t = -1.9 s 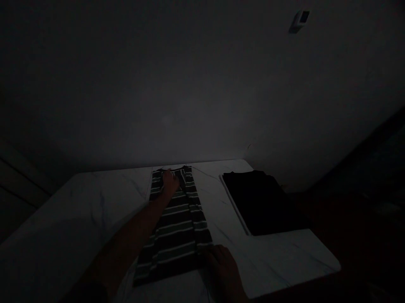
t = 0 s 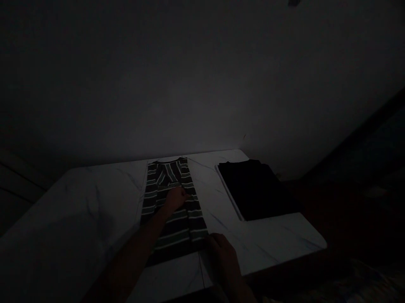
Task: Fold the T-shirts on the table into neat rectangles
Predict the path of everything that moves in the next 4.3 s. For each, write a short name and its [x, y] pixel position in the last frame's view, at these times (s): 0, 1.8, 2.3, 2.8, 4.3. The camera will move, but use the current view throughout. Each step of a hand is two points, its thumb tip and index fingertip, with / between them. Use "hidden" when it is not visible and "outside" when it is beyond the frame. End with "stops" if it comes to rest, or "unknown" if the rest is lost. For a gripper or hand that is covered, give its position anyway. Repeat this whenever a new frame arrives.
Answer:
left hand: [188, 195]/[185, 198] [186, 183]/[185, 185] [186, 182]/[184, 184] [186, 175]/[185, 175] [156, 264]/[167, 242]
right hand: [215, 246]/[203, 239] [205, 250]/[206, 243] [199, 249]/[199, 247] [198, 245]/[198, 255] [202, 238]/[198, 238]

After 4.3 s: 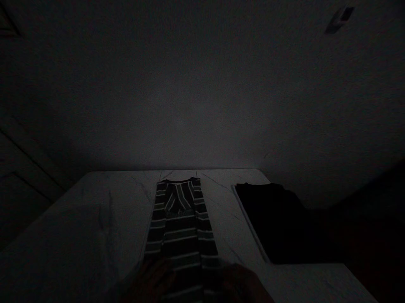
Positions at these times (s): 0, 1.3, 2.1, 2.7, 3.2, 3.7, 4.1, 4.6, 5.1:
dark striped T-shirt: [181, 234] [183, 221] [181, 241] [180, 248] [178, 260] [180, 224] stops
left hand: [164, 300]/[178, 274] [185, 202]/[186, 190] [161, 268]/[166, 242] outside outside [163, 198]/[160, 201] [159, 198]/[158, 198] [155, 198]/[157, 189] [172, 209]/[172, 197]
right hand: [220, 279]/[214, 276] [190, 182]/[191, 181] [206, 259]/[202, 231] outside unknown

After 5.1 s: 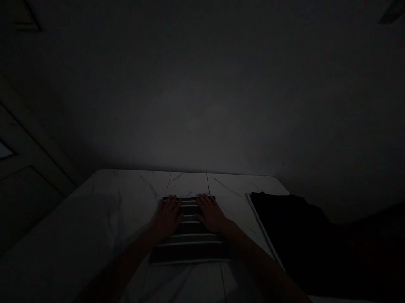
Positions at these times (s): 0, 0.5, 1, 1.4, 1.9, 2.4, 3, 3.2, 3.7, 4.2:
left hand: [182, 214]/[181, 201] [186, 220]/[186, 206] [190, 236]/[191, 220] [191, 243]/[192, 225] [186, 253]/[184, 234] [189, 255]/[187, 233] [200, 236]/[199, 219] [203, 239]/[201, 222] [185, 216]/[185, 203] [177, 207]/[177, 195]
right hand: [194, 215]/[195, 198] [192, 218]/[194, 201] [193, 235]/[193, 217] [194, 242]/[194, 224] [165, 220]/[163, 207] [160, 219]/[157, 207] [194, 211]/[193, 197] [196, 206]/[197, 193] [200, 241]/[200, 216] [206, 241]/[208, 219]

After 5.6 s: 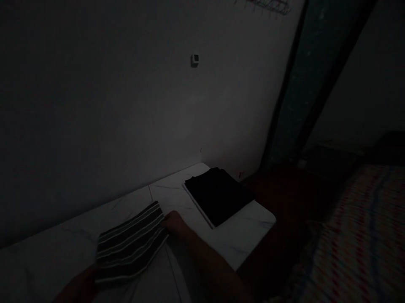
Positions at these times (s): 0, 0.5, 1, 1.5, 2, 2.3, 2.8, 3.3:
dark striped T-shirt: [131, 244] [188, 192] [219, 195] [218, 195] [218, 199] [218, 206] [220, 202] [220, 199]
left hand: [104, 273]/[107, 267] [159, 190]/[159, 188] [213, 199]/[208, 198] [210, 191]/[206, 193] [202, 184]/[196, 182] [219, 187]/[213, 181] [222, 190]/[217, 182] [229, 199]/[224, 189]
right hand: [159, 228]/[162, 227] [216, 180]/[211, 175] [240, 183]/[240, 182] [234, 180]/[234, 182] [230, 174]/[229, 171] [216, 183]/[215, 175] [219, 179]/[218, 173] [223, 183]/[223, 175]

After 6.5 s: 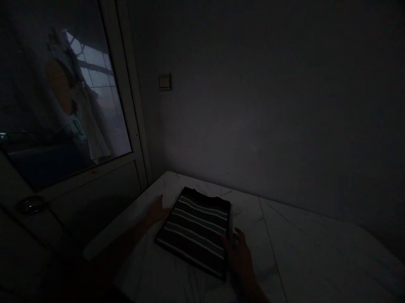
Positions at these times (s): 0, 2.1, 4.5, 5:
dark striped T-shirt: [197, 232] [188, 256] [141, 220] [159, 213]

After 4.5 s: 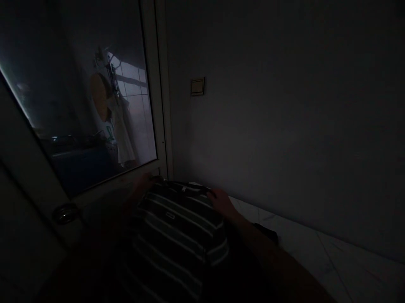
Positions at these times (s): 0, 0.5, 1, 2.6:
dark striped T-shirt: [170, 244] [187, 233] [176, 248] [197, 257]
black T-shirt: [250, 257] [250, 257] [250, 257] outside
left hand: [157, 178]/[154, 182] [186, 198]/[186, 189] [193, 242]/[196, 229] outside
right hand: [208, 191]/[206, 196] [225, 195]/[226, 192] [263, 272]/[267, 272] outside

